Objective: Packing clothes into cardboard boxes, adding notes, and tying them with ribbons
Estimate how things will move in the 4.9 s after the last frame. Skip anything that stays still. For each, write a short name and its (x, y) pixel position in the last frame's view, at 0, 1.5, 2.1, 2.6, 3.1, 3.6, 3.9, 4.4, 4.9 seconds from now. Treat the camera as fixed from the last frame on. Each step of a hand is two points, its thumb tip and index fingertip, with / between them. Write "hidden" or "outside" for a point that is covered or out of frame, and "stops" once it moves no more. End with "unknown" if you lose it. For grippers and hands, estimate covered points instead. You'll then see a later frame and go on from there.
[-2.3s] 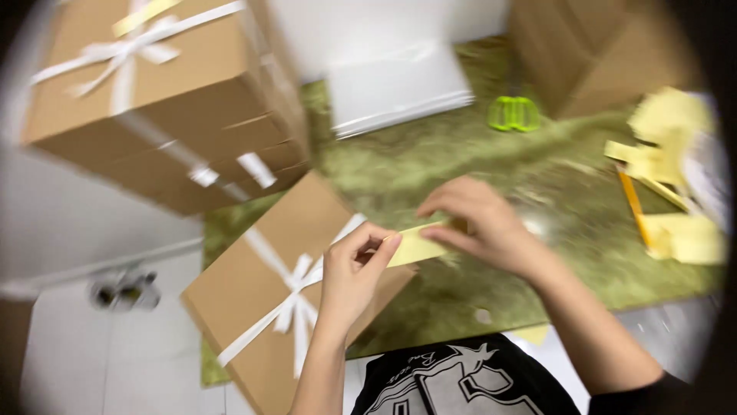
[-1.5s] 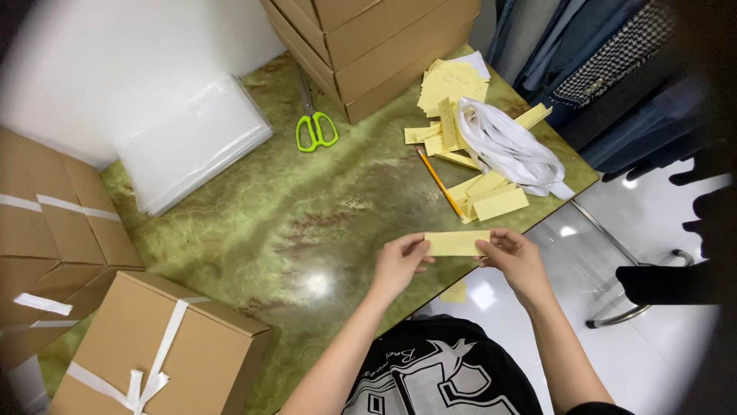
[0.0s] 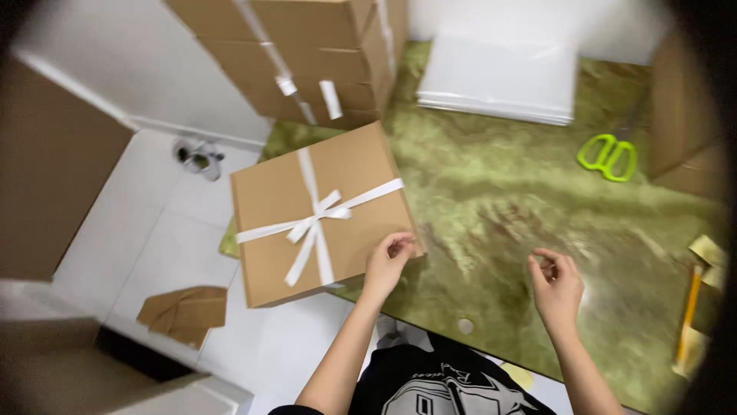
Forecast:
white ribbon: (318, 217) (309, 213) (313, 209) (336, 201) (348, 199) (321, 200) (298, 203) (318, 203) (331, 202)
left hand: (410, 247)/(411, 237) (215, 241)/(215, 234) (277, 227)/(277, 220) (301, 216)/(305, 208) (324, 179)/(314, 176) (304, 144)/(307, 140) (168, 142)/(173, 133) (241, 234)/(238, 226) (252, 238)/(249, 223)
right hand: (532, 258)/(539, 250) (413, 194)/(426, 173) (319, 244)/(326, 240) (481, 202)/(473, 204) (421, 225)/(429, 209) (374, 220)/(379, 204) (378, 217)/(383, 202) (389, 210)/(413, 188) (445, 211)/(428, 220)

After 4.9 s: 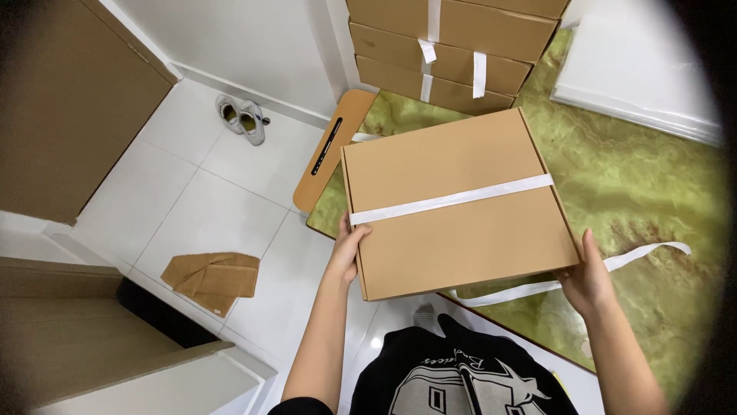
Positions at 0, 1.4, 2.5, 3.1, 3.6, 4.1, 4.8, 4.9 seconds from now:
brown cardboard box: (456, 203) (588, 304) (723, 259) (669, 209) (613, 277) stops
white ribbon: (454, 199) (431, 180) (450, 182) (388, 237) outside outside outside outside
left hand: (368, 227)/(354, 208) (378, 126)/(376, 122) (438, 190)/(433, 176) (372, 248)/(372, 241) outside outside outside outside
right hand: (588, 230)/(559, 236) outside/(727, 292) outside (706, 291)/(632, 299) (485, 377)/(471, 356) (452, 384)/(446, 368) (486, 372)/(465, 373) outside/(440, 413)

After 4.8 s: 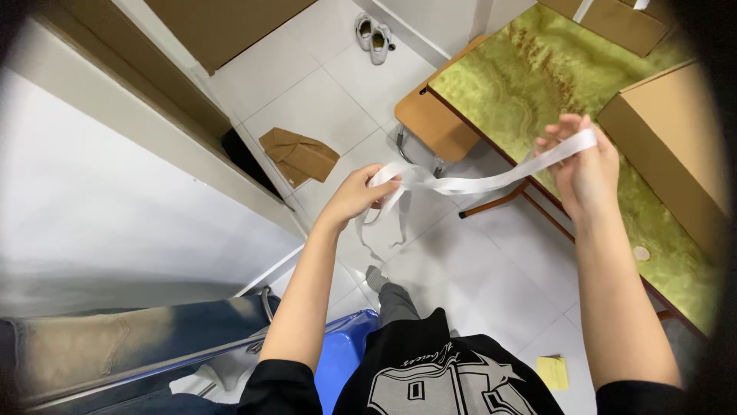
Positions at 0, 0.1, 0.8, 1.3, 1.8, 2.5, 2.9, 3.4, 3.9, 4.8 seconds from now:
white ribbon: (432, 184) (442, 195) (528, 170) (523, 211) (508, 206) (538, 219) (532, 220) (539, 214) (539, 199) (483, 232)
left hand: (397, 183)/(397, 186) (396, 210)/(388, 199) (491, 173)/(508, 165) (539, 189)/(571, 162) (507, 164)/(519, 141) (562, 199)/(587, 181) (552, 188)/(571, 172) (520, 218)/(529, 200) (545, 229)/(570, 232) (419, 144)/(443, 135)
right hand: (581, 116)/(560, 123) (559, 107)/(546, 103) (560, 195)/(561, 133) (535, 202)/(521, 198) (545, 248)/(539, 249) (558, 243)/(518, 225) (525, 239)/(510, 248) (542, 214)/(525, 181) (552, 184)/(531, 154) (524, 299)/(504, 294)

